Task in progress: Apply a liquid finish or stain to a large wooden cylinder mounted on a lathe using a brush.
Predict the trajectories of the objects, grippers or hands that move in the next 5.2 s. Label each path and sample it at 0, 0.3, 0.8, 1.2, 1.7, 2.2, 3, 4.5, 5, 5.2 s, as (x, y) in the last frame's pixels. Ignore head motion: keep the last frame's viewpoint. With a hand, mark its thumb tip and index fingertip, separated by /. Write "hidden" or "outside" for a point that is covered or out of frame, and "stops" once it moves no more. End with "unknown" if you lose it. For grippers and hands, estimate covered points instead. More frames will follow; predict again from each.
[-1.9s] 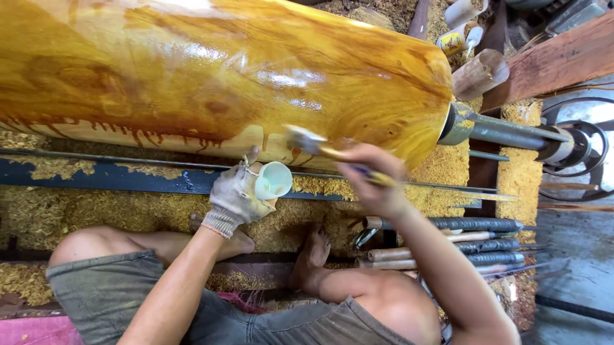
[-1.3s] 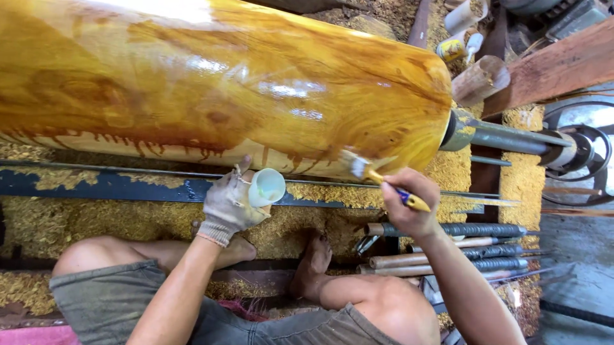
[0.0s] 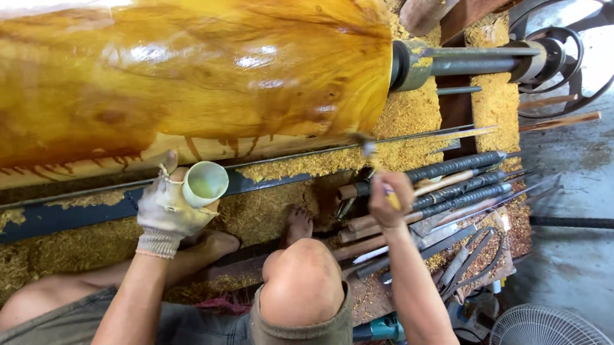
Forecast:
white plastic cup: (204, 184) (205, 184) (198, 182) (221, 177) (197, 188) (181, 162) (114, 121) outside outside outside
yellow-handled paintbrush: (378, 171) (302, 166) (375, 173) (270, 162) (263, 130) (250, 99) (218, 39) outside outside outside
large wooden cylinder: (182, 81) (182, 81) (182, 81) (182, 81) (117, 93) (113, 84) (110, 106) (88, 110) (118, 128) (118, 128)
left hand: (215, 196)/(191, 169) (215, 199)/(191, 165) (209, 197)/(189, 172) (222, 194)/(186, 144) (202, 206)/(175, 178) (193, 192)/(157, 149) (142, 149)/(56, 85) outside (87, 12)/outside (93, 10)/outside
right hand: (376, 175)/(376, 178) (301, 191)/(302, 194) (369, 182)/(373, 185) (282, 183)/(276, 177) (271, 127)/(271, 126) (267, 101)/(265, 100) (226, 78)/(223, 63) (164, 29)/(157, 0) outside outside

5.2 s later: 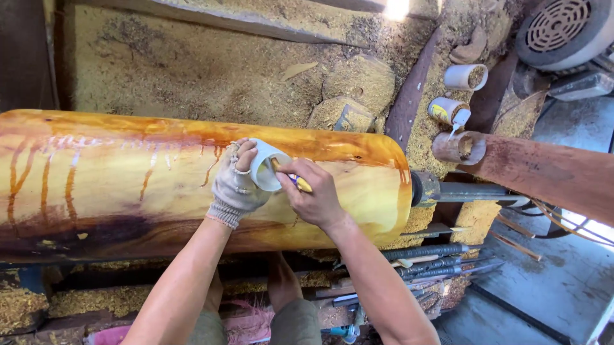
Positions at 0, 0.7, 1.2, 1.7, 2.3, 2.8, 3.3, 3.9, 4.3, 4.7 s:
white plastic cup: (268, 167) (272, 168) (267, 167) (266, 168) (266, 166) (261, 166) (265, 164) (277, 158) (274, 154) (264, 165)
yellow-handled paintbrush: (290, 175) (363, 225) (304, 258) (348, 203) (351, 209) (416, 173) (365, 229) (366, 219) (373, 209) (400, 193)
left hand: (279, 178)/(255, 151) (283, 178)/(260, 156) (279, 175)/(254, 154) (276, 173)/(251, 155) (278, 172)/(251, 153) (275, 174)/(251, 152) (278, 177)/(253, 152) (289, 163)/(261, 145) (288, 162)/(261, 139) (281, 169)/(261, 149)
right hand: (282, 177)/(285, 171) (378, 235)/(379, 230) (316, 283)/(308, 269) (349, 227)/(346, 221) (354, 234)/(350, 227) (411, 188)/(409, 184) (370, 255)/(368, 243) (374, 240)/(367, 229) (379, 223)/(377, 215) (395, 213)/(394, 205)

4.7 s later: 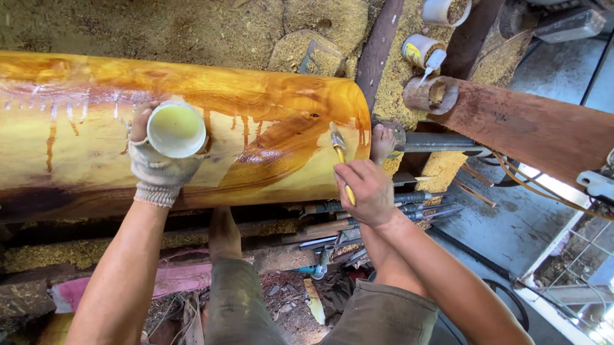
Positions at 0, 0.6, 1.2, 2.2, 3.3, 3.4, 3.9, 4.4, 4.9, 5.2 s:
white plastic cup: (177, 129) (167, 180) (272, 225) (220, 239) (219, 234) (219, 235) (222, 233) (222, 233) (218, 231) (214, 238)
yellow-handled paintbrush: (342, 161) (376, 138) (302, 237) (304, 196) (374, 166) (376, 166) (376, 170) (365, 193) (372, 153) (368, 146)
left hand: (204, 131)/(166, 111) (200, 184)/(134, 169) (269, 236)/(256, 210) (237, 247)/(200, 227) (243, 244)/(200, 221) (244, 244)/(200, 220) (242, 241)/(204, 218) (241, 237)/(207, 218) (241, 241)/(199, 218) (241, 245)/(193, 220)
right hand: (335, 183)/(333, 176) (363, 157)/(361, 153) (303, 248)/(299, 240) (307, 216)/(304, 211) (375, 183)/(370, 178) (376, 187)/(371, 182) (383, 184)/(375, 178) (367, 202)/(362, 199) (384, 168)/(372, 163) (374, 151)/(370, 146)

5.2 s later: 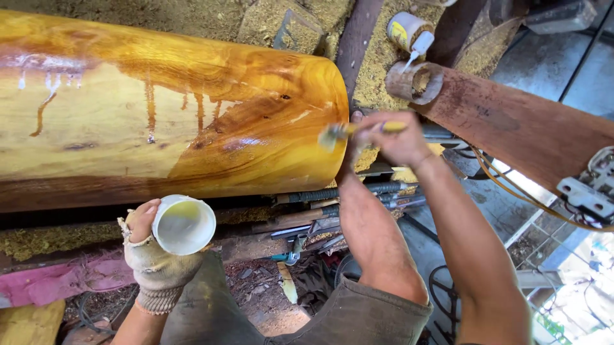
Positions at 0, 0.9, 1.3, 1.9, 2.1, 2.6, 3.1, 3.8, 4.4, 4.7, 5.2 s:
white plastic cup: (183, 225) (154, 231) (128, 243) (112, 248) (120, 251) (118, 250) (123, 240) (151, 240) (142, 240) (129, 256) (86, 284)
yellow-handled paintbrush: (359, 129) (290, 118) (339, 84) (267, 64) (298, 77) (301, 91) (296, 137) (322, 204) (327, 196) (343, 130) (184, 193)
left hand: (215, 233)/(158, 206) (190, 237)/(124, 216) (170, 252)/(94, 233) (157, 252)/(74, 240) (162, 252)/(79, 241) (159, 251)/(79, 244) (164, 242)/(89, 234) (185, 248)/(118, 228) (177, 243)/(105, 231) (166, 250)/(86, 249) (124, 274)/(35, 288)
right hand: (365, 136)/(360, 130) (283, 122)/(283, 116) (337, 78)/(335, 75) (268, 55)/(268, 52) (287, 88)/(283, 86) (290, 110)/(286, 104) (311, 149)/(301, 144) (342, 210)/(330, 203) (341, 216)/(333, 209) (340, 149)/(332, 145) (203, 201)/(192, 202)

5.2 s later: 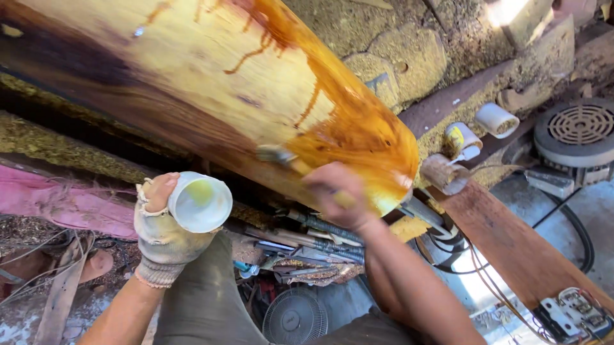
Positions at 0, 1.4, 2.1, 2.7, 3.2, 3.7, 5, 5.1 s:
white plastic cup: (200, 202) (73, 180) (77, 217) (70, 231) (63, 240) (40, 261) (11, 273) (17, 272)
yellow-handled paintbrush: (305, 171) (171, 113) (263, 164) (79, 123) outside (198, 80) (97, 215) (10, 142)
left hand: (220, 210)/(174, 183) (108, 187)/(17, 176) (110, 216)/(31, 215) (100, 225)/(21, 229) (98, 234)/(16, 235) (81, 250)/outside (50, 258)/outside (54, 257)/outside
right hand: (315, 186)/(310, 182) (174, 124)/(174, 114) (253, 171)/(256, 165) (101, 142)/(103, 140) outside (178, 66)/(192, 71) (104, 218)/(103, 207) (34, 127)/(40, 133)

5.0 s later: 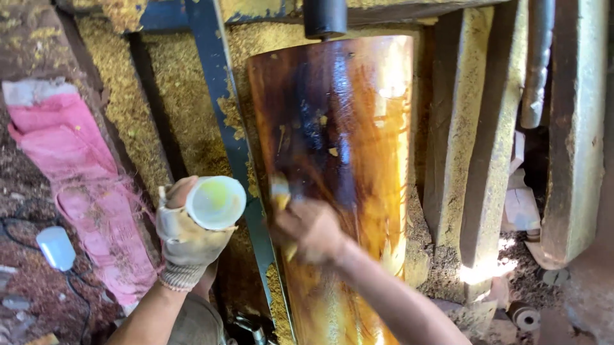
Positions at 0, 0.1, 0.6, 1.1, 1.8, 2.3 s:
white plastic cup: (216, 202) (216, 203) (234, 202) (247, 190) (281, 167) (378, 150)
yellow-handled paintbrush: (284, 213) (330, 153) (319, 107) (426, 53) (389, 150) (405, 166)
left hand: (239, 213)/(196, 185) (238, 214)/(198, 183) (251, 213)/(218, 182) (266, 203)/(234, 165) (295, 173)/(275, 138) (378, 159)/(374, 117)
right hand: (290, 219)/(292, 211) (366, 166)/(348, 164) (325, 102)/(322, 99) (427, 41)/(416, 42) (394, 153)/(389, 150) (400, 162)/(396, 157)

